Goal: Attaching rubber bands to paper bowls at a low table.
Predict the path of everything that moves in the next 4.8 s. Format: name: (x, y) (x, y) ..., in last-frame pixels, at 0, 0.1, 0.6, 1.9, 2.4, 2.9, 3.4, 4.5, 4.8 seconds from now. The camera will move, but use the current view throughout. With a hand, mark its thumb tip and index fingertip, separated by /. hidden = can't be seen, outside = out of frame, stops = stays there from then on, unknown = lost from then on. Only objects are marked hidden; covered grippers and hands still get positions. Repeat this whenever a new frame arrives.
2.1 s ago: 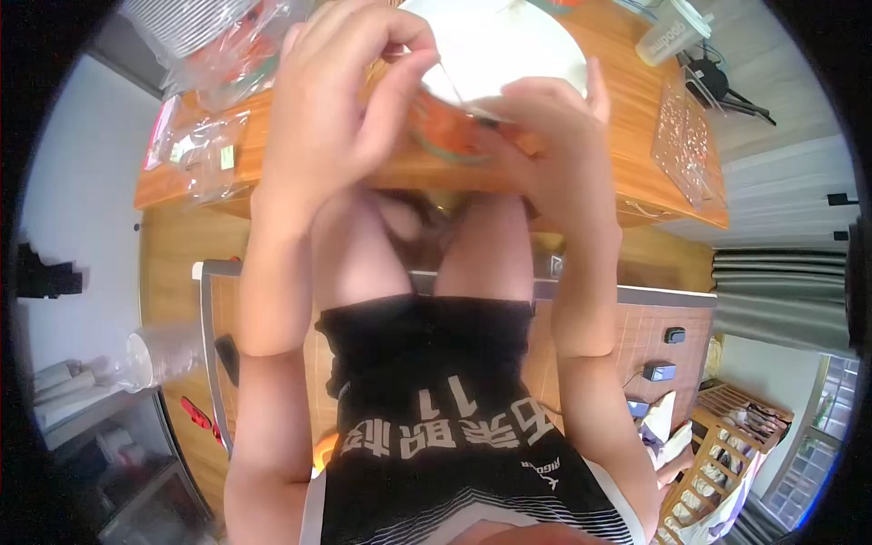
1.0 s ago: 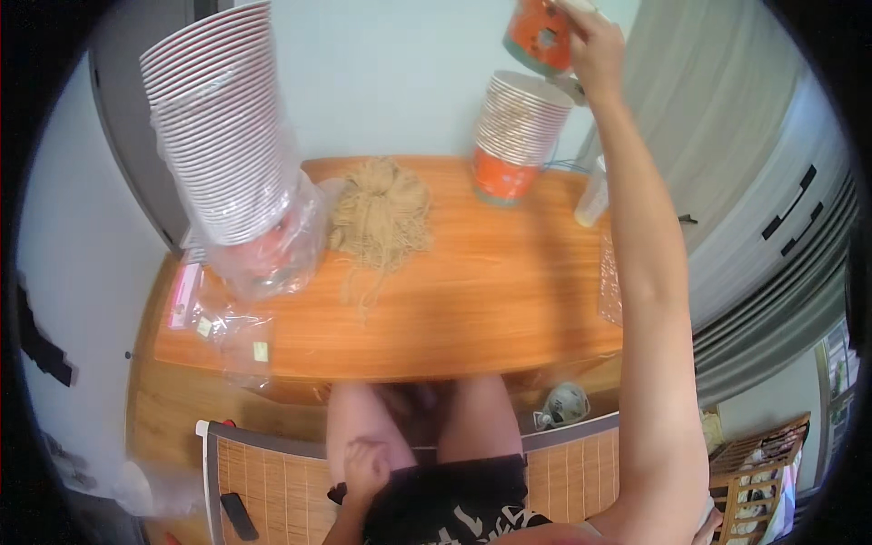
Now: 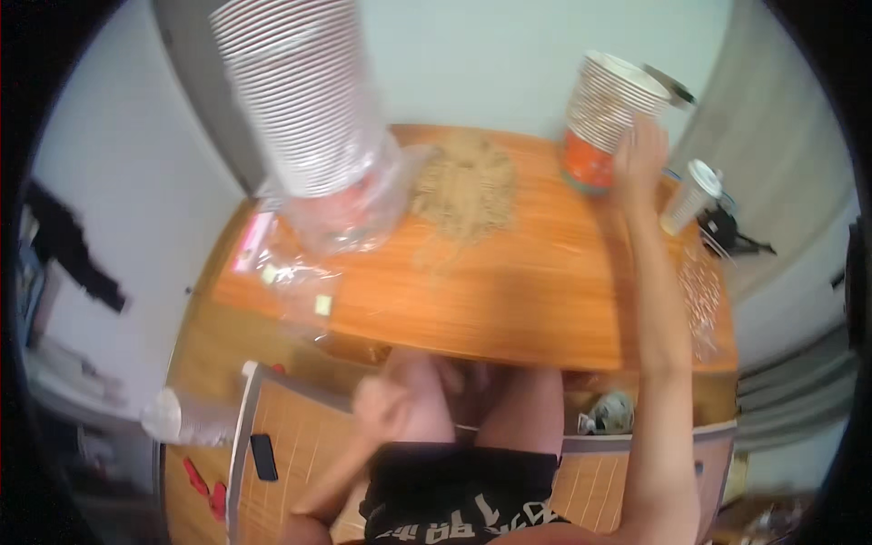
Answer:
orange paper bowl: hidden hidden hidden hidden (552, 232) (584, 234) (528, 268) (559, 272) (559, 272)
piece of tan twine: hidden hidden hidden hidden hidden hidden hidden (433, 336) (460, 453)
left hand: (398, 395)/(405, 392) (306, 310)/(303, 295) outside unknown
right hand: (622, 133)/(626, 109) (595, 196)/(596, 173) (595, 186)/(598, 170) (595, 186)/(597, 176) (596, 194)/(572, 192) (625, 188)/(619, 176) (590, 294)/(588, 260) (511, 427)/(524, 408) (496, 426)/(502, 414)

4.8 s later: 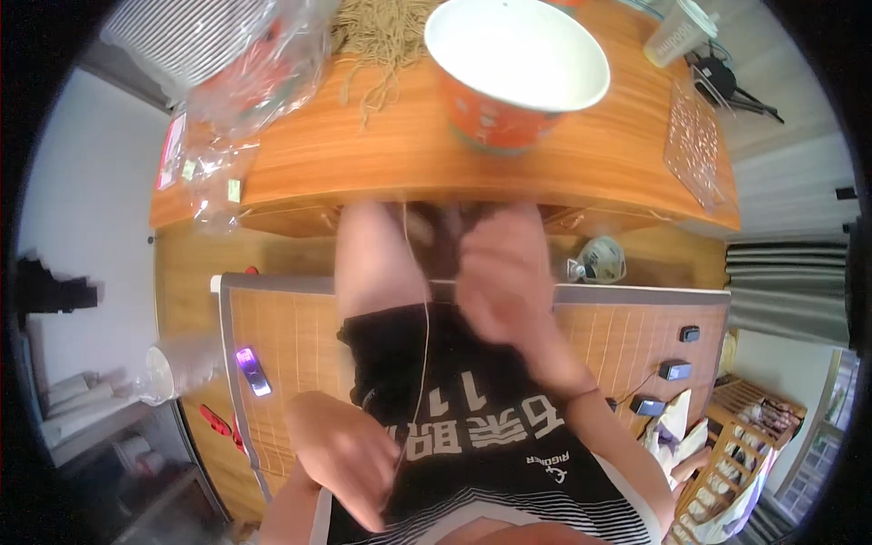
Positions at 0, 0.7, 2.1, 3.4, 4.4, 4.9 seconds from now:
piece of tan twine: (426, 320) (424, 279) (493, 208) (492, 207) (463, 157) (455, 155)
left hand: (352, 507)/(377, 519) (403, 206)/(400, 199) (428, 66)/(410, 54) (490, 219)/(492, 188) (481, 140)/(472, 133) (465, 134)/(455, 131)
right hand: (464, 277)/(465, 260) (540, 118)/(527, 102) (721, 128)/(721, 122) (529, 207)/(538, 193) (524, 129)/(478, 77) (508, 130)/(467, 79)

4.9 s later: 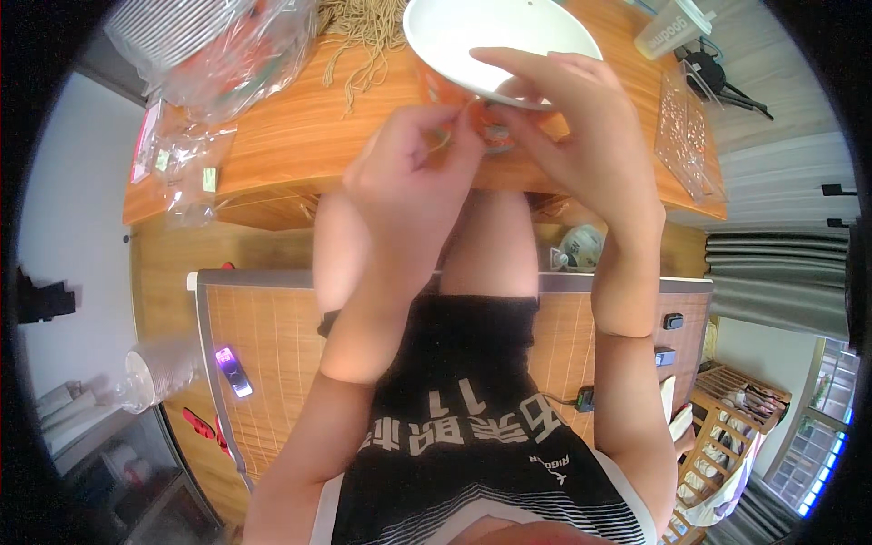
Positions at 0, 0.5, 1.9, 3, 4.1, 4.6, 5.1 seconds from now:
piece of tan twine: (450, 136) (446, 135) (437, 91) (450, 111) (481, 101) (472, 101) (472, 93)
left hand: (461, 115)/(451, 111) (463, 110)/(455, 107) (445, 100)/(446, 101) (469, 111)/(458, 104) (466, 132)/(468, 114) (461, 133)/(467, 111) (433, 103)/(436, 82)
right hand: (509, 111)/(469, 55) (530, 76)/(496, 40) (454, 149)/(423, 131) (464, 129)/(468, 111) (516, 109)/(525, 96) (504, 122)/(499, 104) (500, 103)/(489, 87)

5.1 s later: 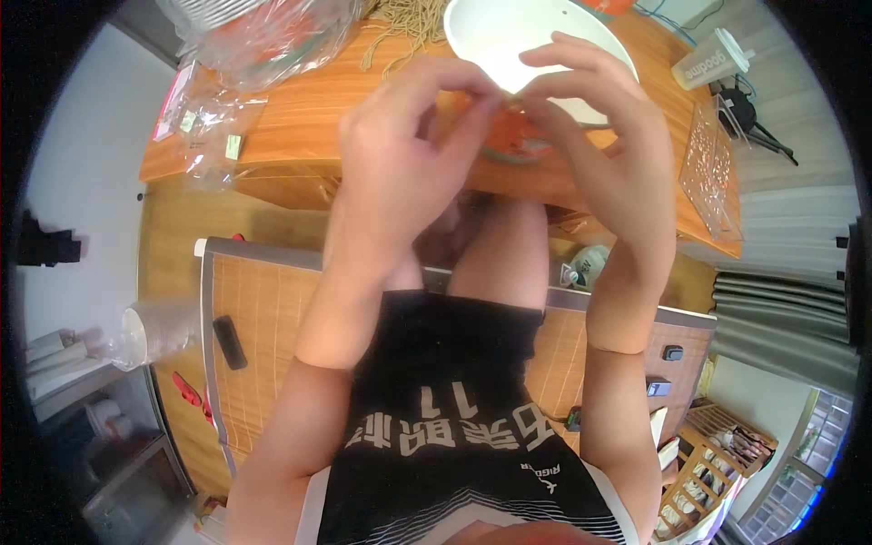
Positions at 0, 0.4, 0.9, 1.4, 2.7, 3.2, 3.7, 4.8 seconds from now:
orange paper bowl: (531, 71) (536, 66) (532, 63) (529, 64) (523, 71) (544, 71) (565, 113) (565, 113)
piece of tan twine: (510, 98) (519, 85) (504, 78) (494, 83) (490, 77) (537, 57) (638, 117) (389, 160)
left hand: (474, 101)/(481, 80) (491, 101)/(500, 78) (481, 86)/(490, 69) (490, 69)/(485, 57) (502, 7)/(498, 15) (542, 14)/(532, 16) outside (295, 169)/(377, 95)
right hand: (540, 111)/(533, 93) (535, 98)/(530, 85) (517, 99)/(517, 83) (513, 111)/(513, 92) (507, 137)/(490, 137) (526, 120)/(562, 51) (720, 136)/(718, 124) (419, 228)/(445, 178)

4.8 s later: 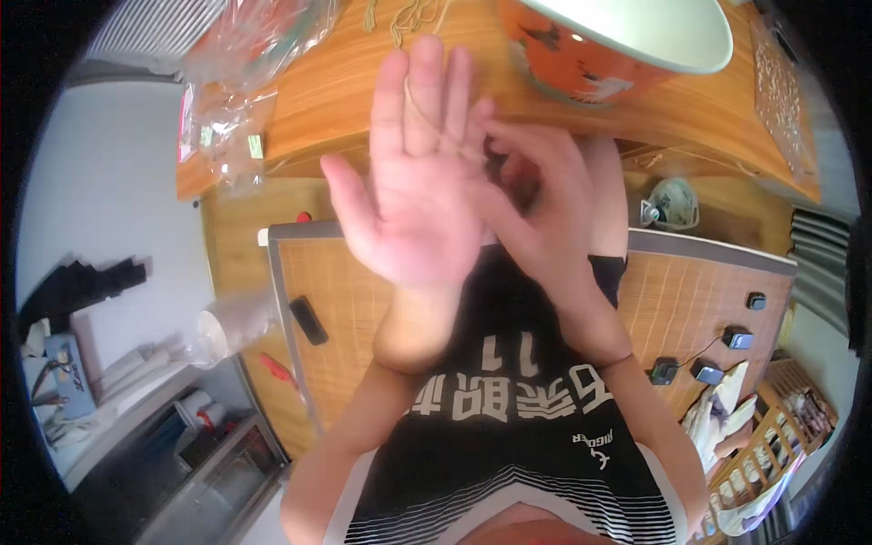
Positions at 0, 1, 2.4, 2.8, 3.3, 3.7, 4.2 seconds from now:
orange paper bowl: (610, 41) (584, 11) (588, 13) (591, 14) (584, 15) (601, 18) (601, 18)
piece of tan twine: (425, 120) (474, 12) (489, 7) (493, 8) (488, 5) outside (545, 68)
left hand: (310, 163)/(380, 58) (514, 86)/(512, 82) (550, 79)/(551, 74) (552, 66)/(548, 56) (528, 64)/(510, 56) (546, 85)/(544, 69) (539, 92)/(539, 69)
right hand: (469, 193)/(487, 132) (645, 29)/(626, 0) (606, 46)/(568, 31) (612, 51)/(574, 36) (604, 48)/(567, 35) (624, 5)/outside (564, 137)/(562, 115)

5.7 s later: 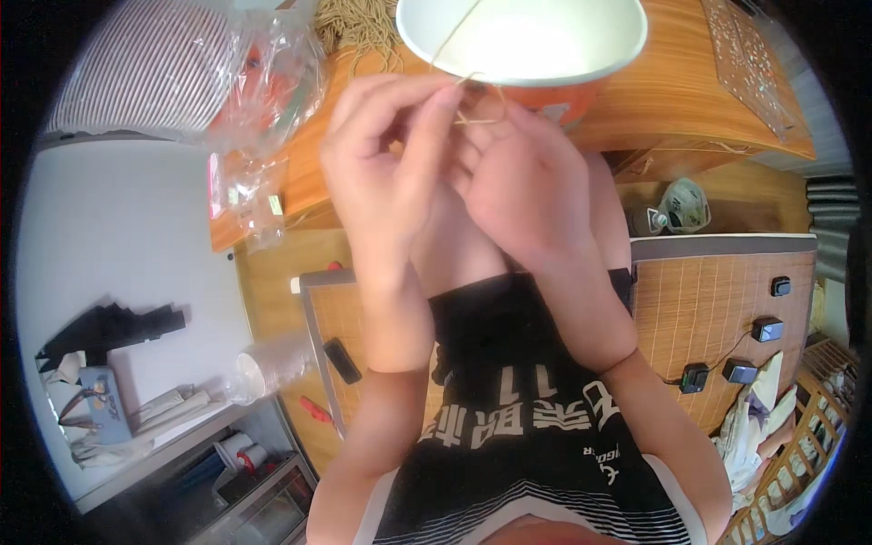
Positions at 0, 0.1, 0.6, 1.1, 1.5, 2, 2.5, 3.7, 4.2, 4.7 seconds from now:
orange paper bowl: (525, 49) (525, 49) (525, 49) (525, 49) (525, 49) (529, 31) (519, 32) stops
piece of tan twine: (466, 82) (469, 80) (497, 70) (496, 65) (499, 67) (465, 24) (459, 26) outside (466, 1) (458, 73)
left hand: (447, 96)/(445, 85) (448, 95)/(445, 81) (485, 98)/(483, 89) (488, 83)/(487, 75) (495, 87)/(487, 76) (505, 101)/(499, 86) (501, 97)/(503, 78) (481, 82)/(484, 59) (469, 81)/(452, 58) (442, 70)/(427, 54)
right hand: (514, 97)/(480, 88) (513, 103)/(486, 95) (484, 115)/(487, 94) (489, 120)/(493, 101) (551, 92)/(559, 65) (545, 71)/(529, 55) (554, 78)/(531, 59) (543, 54)/(521, 53) (538, 70)/(511, 57) (517, 79)/(508, 59)

